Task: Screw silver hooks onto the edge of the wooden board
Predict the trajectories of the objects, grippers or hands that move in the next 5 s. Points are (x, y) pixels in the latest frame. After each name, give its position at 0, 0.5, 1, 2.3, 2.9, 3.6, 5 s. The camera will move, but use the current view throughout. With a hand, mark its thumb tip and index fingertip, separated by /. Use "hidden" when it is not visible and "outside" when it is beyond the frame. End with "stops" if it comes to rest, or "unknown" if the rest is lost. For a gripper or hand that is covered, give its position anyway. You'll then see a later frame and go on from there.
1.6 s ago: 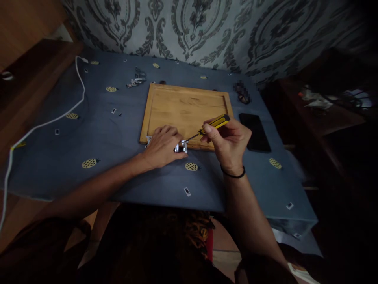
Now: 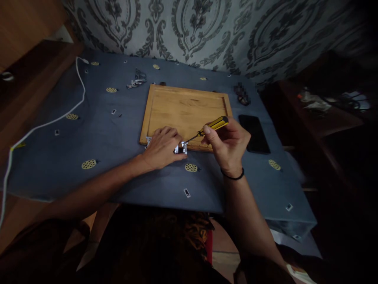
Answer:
yellow and black screwdriver: (211, 128) (219, 125) (213, 127) (214, 128) (211, 128) (211, 128) (217, 129)
right hand: (199, 127)/(208, 132) (217, 120)/(218, 130) (204, 124)/(210, 132) (205, 125)/(211, 133) (202, 125)/(210, 133) (200, 126)/(200, 129) (208, 124)/(205, 131)

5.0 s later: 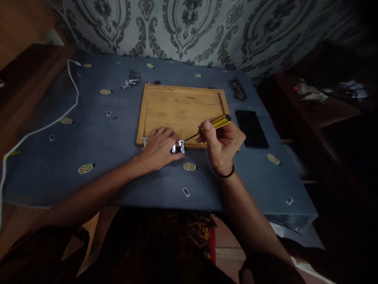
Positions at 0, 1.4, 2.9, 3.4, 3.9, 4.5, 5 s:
yellow and black screwdriver: (213, 126) (213, 126) (209, 125) (206, 126) (209, 125) (205, 127) (204, 129)
left hand: (182, 154)/(177, 143) (182, 154)/(177, 143) (122, 115)/(132, 112) (101, 113)/(104, 110) (114, 117)/(116, 116) (119, 120)/(115, 113) unknown
right hand: (203, 122)/(201, 129) (203, 121)/(202, 129) (197, 121)/(198, 130) (198, 122)/(197, 130) (198, 120)/(198, 129) (196, 123)/(197, 132) (196, 123)/(199, 137)

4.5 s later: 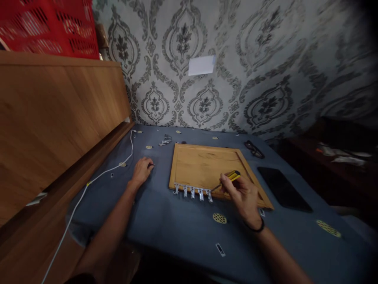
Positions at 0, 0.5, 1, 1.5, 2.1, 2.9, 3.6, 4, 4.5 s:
yellow and black screwdriver: (227, 180) (227, 181) (228, 179) (230, 180) (232, 178) stops
right hand: (219, 176)/(222, 183) (220, 176)/(224, 188) (220, 176)/(226, 188) (220, 176)/(224, 185) (223, 174)/(228, 185) (226, 173)/(235, 185) (229, 173)/(236, 186) (226, 173)/(236, 186) (223, 174)/(230, 184)

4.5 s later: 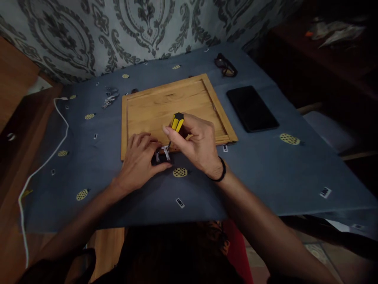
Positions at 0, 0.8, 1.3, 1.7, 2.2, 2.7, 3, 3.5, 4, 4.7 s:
yellow and black screwdriver: (175, 127) (176, 129) (178, 125) (175, 128) (173, 129) (172, 130) (166, 130) (170, 130) (162, 129) (156, 129)
right hand: (160, 127)/(173, 138) (163, 129)/(170, 137) (162, 123)/(172, 133) (159, 125)/(168, 133) (158, 127)/(168, 135) (152, 132)/(168, 135) (159, 127)/(159, 124) (162, 126)/(167, 132) (153, 130)/(157, 121) (154, 127)/(150, 116)

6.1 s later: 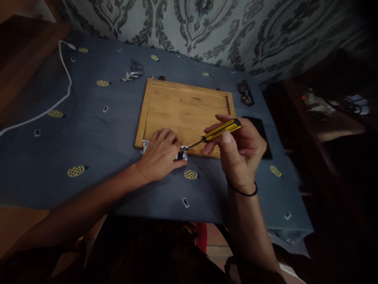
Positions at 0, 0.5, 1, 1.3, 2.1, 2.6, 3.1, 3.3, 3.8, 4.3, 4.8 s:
yellow and black screwdriver: (218, 133) (211, 128) (221, 133) (220, 133) (216, 135) (223, 133) (219, 133) (218, 133) (216, 136) (213, 137) (212, 138)
right hand: (216, 134)/(217, 120) (196, 132)/(207, 122) (202, 136)/(218, 133) (218, 128)/(212, 123) (214, 133)/(208, 123) (221, 130)/(226, 134) (215, 128)/(222, 134) (213, 131)/(220, 135) (204, 135)/(213, 138) (202, 139)/(211, 139) (200, 140)/(210, 139)

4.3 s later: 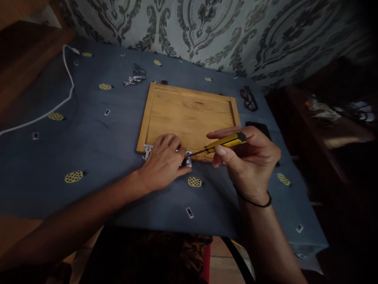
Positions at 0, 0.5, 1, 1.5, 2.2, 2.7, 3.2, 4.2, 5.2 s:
yellow and black screwdriver: (222, 144) (221, 145) (239, 139) (228, 141) (220, 138) (220, 145) (230, 140) (190, 138) (232, 138)
right hand: (210, 145)/(219, 146) (208, 147)/(219, 146) (235, 135)/(247, 142) (219, 139)/(226, 136) (217, 142)/(216, 128) (208, 145)/(216, 139) (222, 136)/(223, 133) (174, 145)/(194, 145) (225, 134)/(234, 143)

